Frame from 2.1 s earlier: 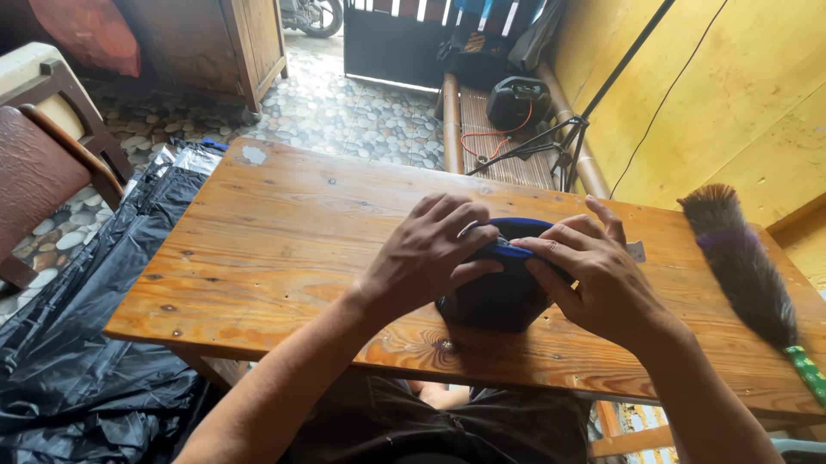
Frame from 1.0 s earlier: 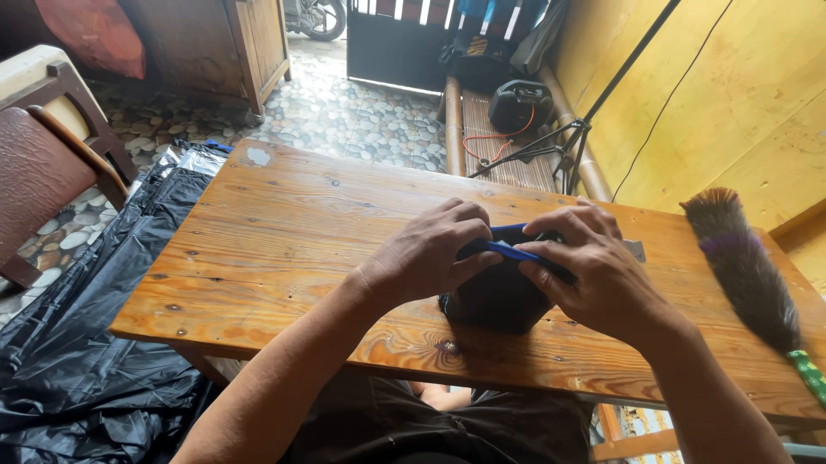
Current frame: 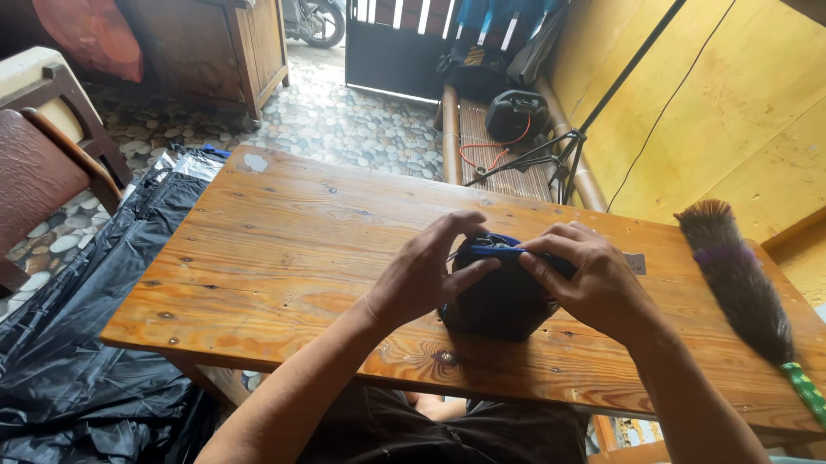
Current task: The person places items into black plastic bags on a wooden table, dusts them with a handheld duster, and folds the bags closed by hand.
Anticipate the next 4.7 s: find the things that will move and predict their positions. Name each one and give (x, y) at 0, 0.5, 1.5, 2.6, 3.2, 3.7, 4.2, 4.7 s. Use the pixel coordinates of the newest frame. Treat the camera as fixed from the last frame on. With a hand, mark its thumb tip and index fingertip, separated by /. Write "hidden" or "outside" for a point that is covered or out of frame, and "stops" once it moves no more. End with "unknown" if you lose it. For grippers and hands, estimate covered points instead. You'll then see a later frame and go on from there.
left hand: (489, 267)/(485, 221) (492, 267)/(487, 249) (491, 270)/(490, 236) (495, 269)/(480, 225) (495, 274)/(478, 238) (498, 273)/(486, 253) (494, 273)/(489, 263) (500, 268)/(495, 256)

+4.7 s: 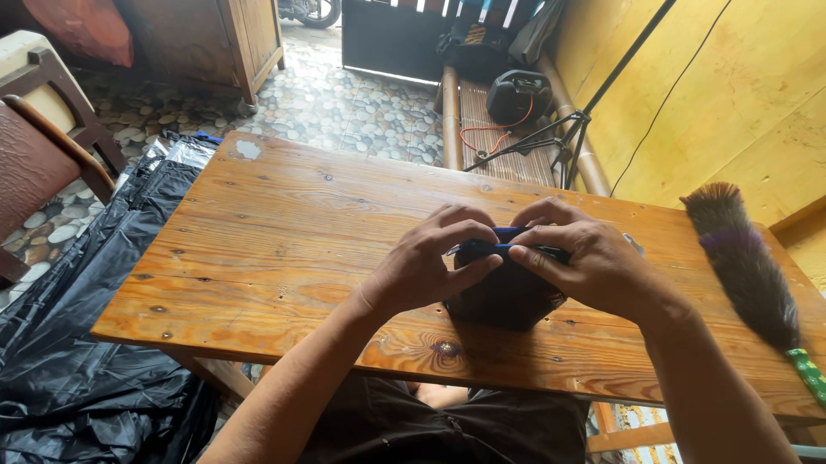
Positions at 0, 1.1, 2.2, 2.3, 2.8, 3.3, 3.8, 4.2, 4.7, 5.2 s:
left hand: (499, 261)/(494, 248) (501, 257)/(488, 207) (494, 252)/(498, 240) (492, 252)/(496, 239) (492, 253)/(496, 237) (493, 252)/(494, 231) (498, 255)/(493, 226) (493, 250)/(491, 240) (477, 262)/(480, 259) (472, 263)/(474, 263)
right hand: (515, 255)/(507, 257) (518, 250)/(514, 242) (512, 258)/(514, 249) (512, 257)/(516, 243) (509, 269)/(507, 248) (514, 258)/(506, 238) (515, 252)/(506, 240) (502, 259)/(498, 228) (465, 266)/(461, 259) (456, 262)/(453, 259)

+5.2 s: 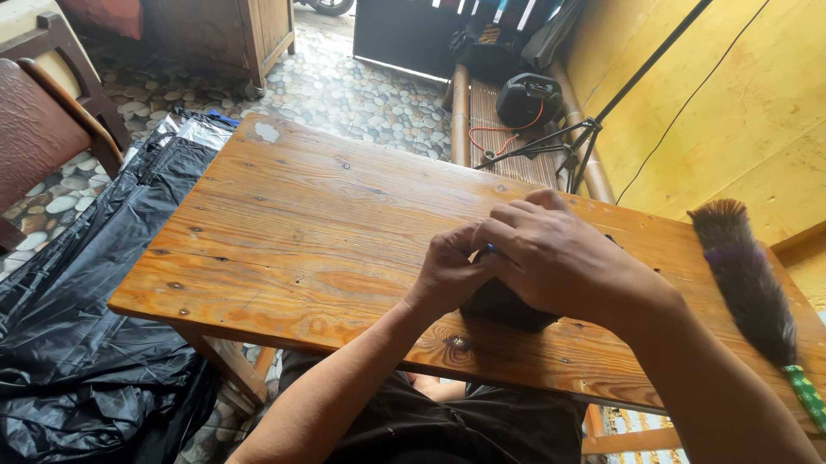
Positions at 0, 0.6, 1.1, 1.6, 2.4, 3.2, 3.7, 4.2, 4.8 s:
black pouch with blue zipper: (518, 286) (516, 284) (498, 273) (492, 268) (498, 276) stops
left hand: (493, 259)/(495, 260) (504, 255)/(501, 231) (488, 235)/(488, 218) (467, 235)/(466, 225) (533, 275)/(514, 241) (524, 272)/(502, 255) (521, 270)/(496, 258) (520, 271)/(535, 232) (520, 271)/(514, 250)
right hand: (484, 257)/(480, 254) (509, 232)/(508, 228) (550, 243)/(560, 211) (544, 262)/(539, 237) (535, 264)/(527, 273) (544, 272)/(529, 264) (550, 270)/(553, 252) (549, 261)/(541, 265) (544, 263)/(541, 270)

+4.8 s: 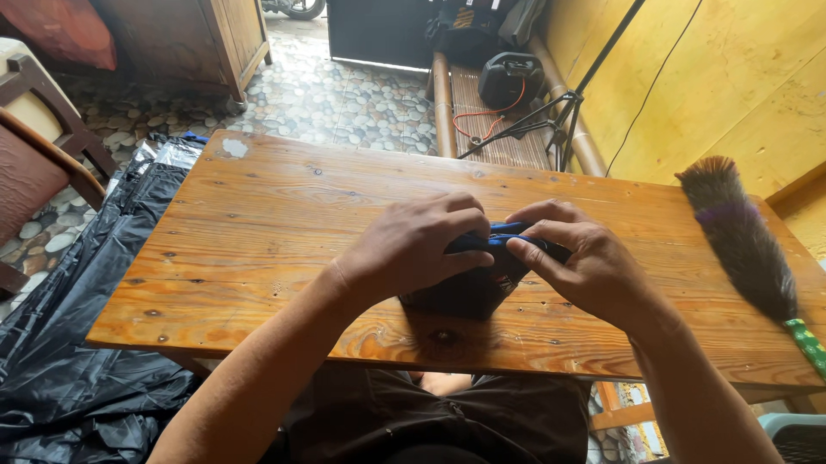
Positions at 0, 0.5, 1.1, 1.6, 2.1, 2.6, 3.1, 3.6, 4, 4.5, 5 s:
left hand: (487, 260)/(480, 239) (482, 262)/(470, 251) (482, 258)/(478, 237) (478, 251)/(470, 225) (475, 244)/(471, 229) (456, 245)/(450, 215) (464, 253)/(462, 232) (462, 254)/(460, 238) (464, 250)/(464, 238) (462, 249)/(456, 222) (463, 251)/(458, 210)
right hand: (512, 248)/(511, 255) (512, 254)/(506, 230) (500, 247)/(499, 233) (500, 245)/(499, 233) (487, 238)/(484, 215) (487, 235)/(487, 232) (487, 237)/(488, 234) (486, 240)/(486, 227) (479, 247)/(478, 229) stops

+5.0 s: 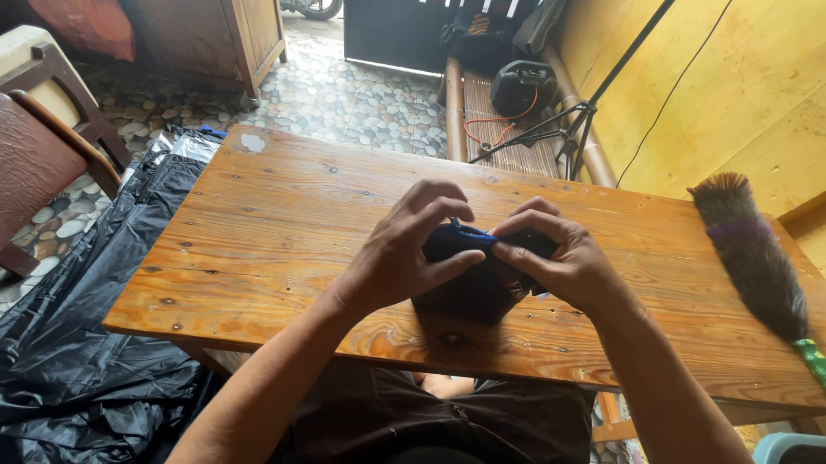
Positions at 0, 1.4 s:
left hand: (479, 255)/(476, 214) (476, 254)/(460, 245)

